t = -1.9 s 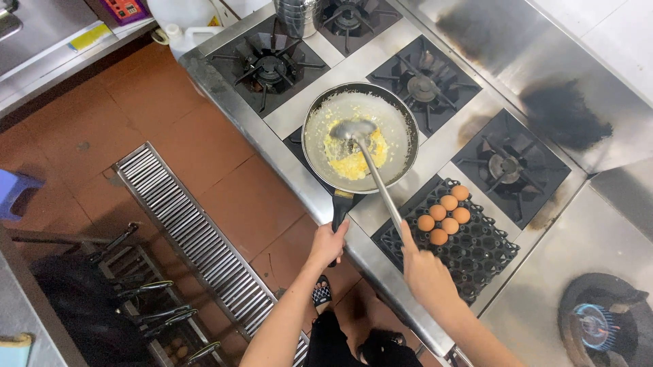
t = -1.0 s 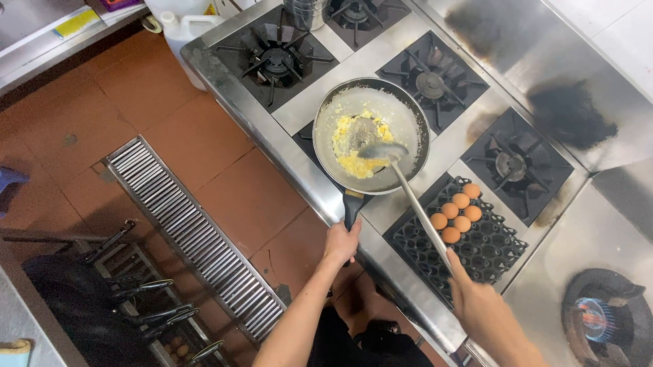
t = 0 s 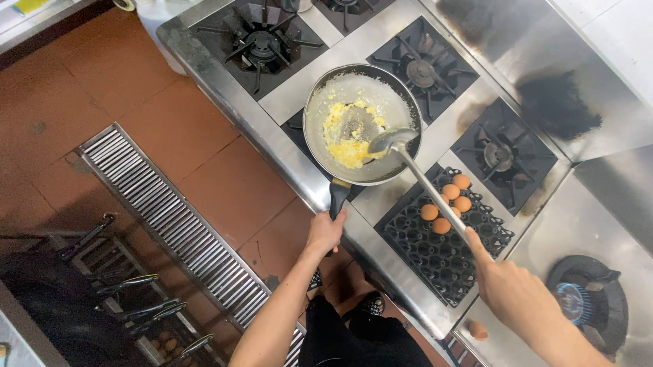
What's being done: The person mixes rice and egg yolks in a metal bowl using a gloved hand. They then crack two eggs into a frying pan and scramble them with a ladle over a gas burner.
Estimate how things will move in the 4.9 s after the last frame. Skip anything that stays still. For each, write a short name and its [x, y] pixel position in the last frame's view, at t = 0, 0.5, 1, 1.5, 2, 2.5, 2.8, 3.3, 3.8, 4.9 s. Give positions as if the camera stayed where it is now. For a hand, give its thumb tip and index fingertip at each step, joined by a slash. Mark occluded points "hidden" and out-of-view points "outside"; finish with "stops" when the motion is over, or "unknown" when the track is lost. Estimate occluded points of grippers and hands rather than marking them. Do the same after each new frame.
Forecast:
long metal ladle: [434, 195] [407, 172] [410, 177] [410, 172] [394, 176] [395, 189] [392, 185] [388, 161] [395, 170] [396, 168]
left hand: [343, 209]/[339, 226] [340, 209]/[340, 228] [341, 209]/[340, 228] [342, 208]/[339, 227] [342, 210]/[340, 230] [341, 210]/[340, 230] [340, 208]/[340, 228] [339, 208]/[337, 228] [337, 206]/[333, 228] [320, 201]/[311, 215]
right hand: [482, 269]/[467, 225] [448, 238]/[439, 208] [445, 238]/[437, 208] [442, 229]/[434, 203] [431, 234]/[422, 206] [444, 244]/[432, 216] [439, 239]/[426, 210] [434, 217]/[425, 190] [435, 227]/[426, 200] [444, 224]/[427, 195]

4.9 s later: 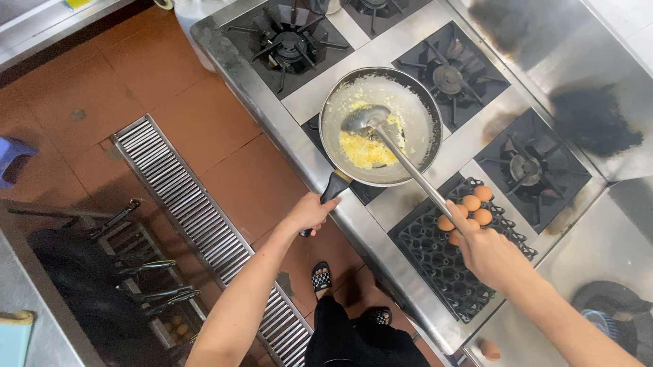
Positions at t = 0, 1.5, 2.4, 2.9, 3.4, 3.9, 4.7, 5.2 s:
long metal ladle: [416, 174] [417, 169] [418, 155] [441, 168] [434, 162] [441, 183] [442, 196] [459, 196]
left hand: [337, 202]/[327, 216] [338, 195]/[319, 210] [336, 196]/[322, 209] [333, 202]/[325, 212] [335, 201]/[326, 210] [338, 197]/[326, 212] [341, 199]/[324, 218] [327, 193]/[311, 205]
right hand: [463, 236]/[448, 204] [458, 236]/[451, 201] [459, 217]/[453, 191] [487, 224]/[475, 197] [478, 220]/[466, 191] [487, 236]/[473, 206] [501, 255]/[485, 216] [533, 256]/[512, 218]

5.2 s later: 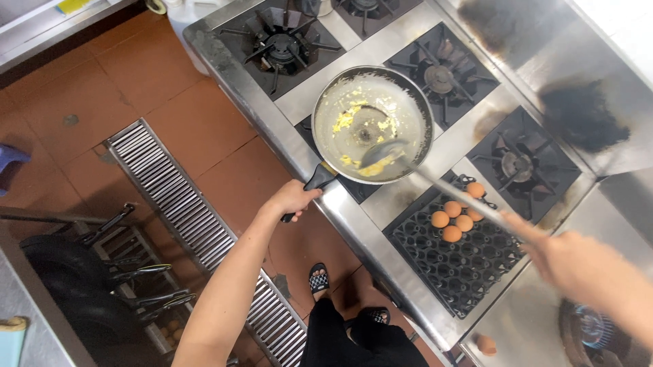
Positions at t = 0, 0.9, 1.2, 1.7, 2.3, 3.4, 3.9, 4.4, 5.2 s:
long metal ladle: [449, 191] [412, 168] [419, 167] [427, 170] [422, 164] [443, 158] [430, 155] [392, 184] [391, 182]
left hand: [320, 191]/[304, 204] [321, 192]/[306, 207] [320, 192]/[305, 204] [322, 193]/[307, 206] [323, 194]/[309, 207] [326, 195]/[314, 207] [329, 197]/[317, 212] [328, 194]/[322, 211] [324, 192]/[315, 211]
right hand: [522, 247]/[501, 211] [484, 225]/[462, 193] [486, 219]/[467, 191] [490, 223]/[470, 193] [480, 214]/[463, 188] [494, 212]/[482, 181] [453, 222]/[451, 198] [398, 257]/[401, 240] [393, 251]/[399, 235]

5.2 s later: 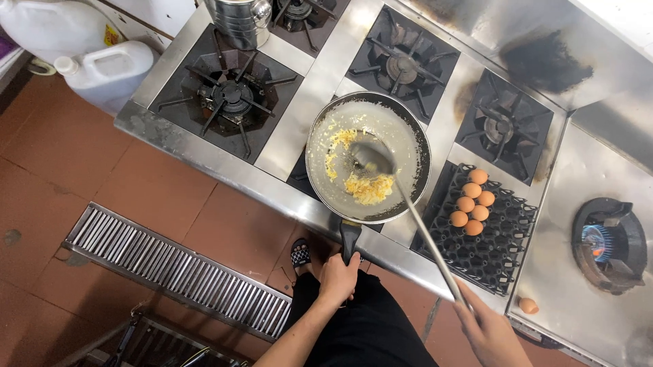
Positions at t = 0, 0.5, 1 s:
long metal ladle: [419, 223] [414, 202] [415, 213]
right hand: [455, 302]/[448, 275] [446, 283]/[440, 256] [456, 291]/[450, 264]

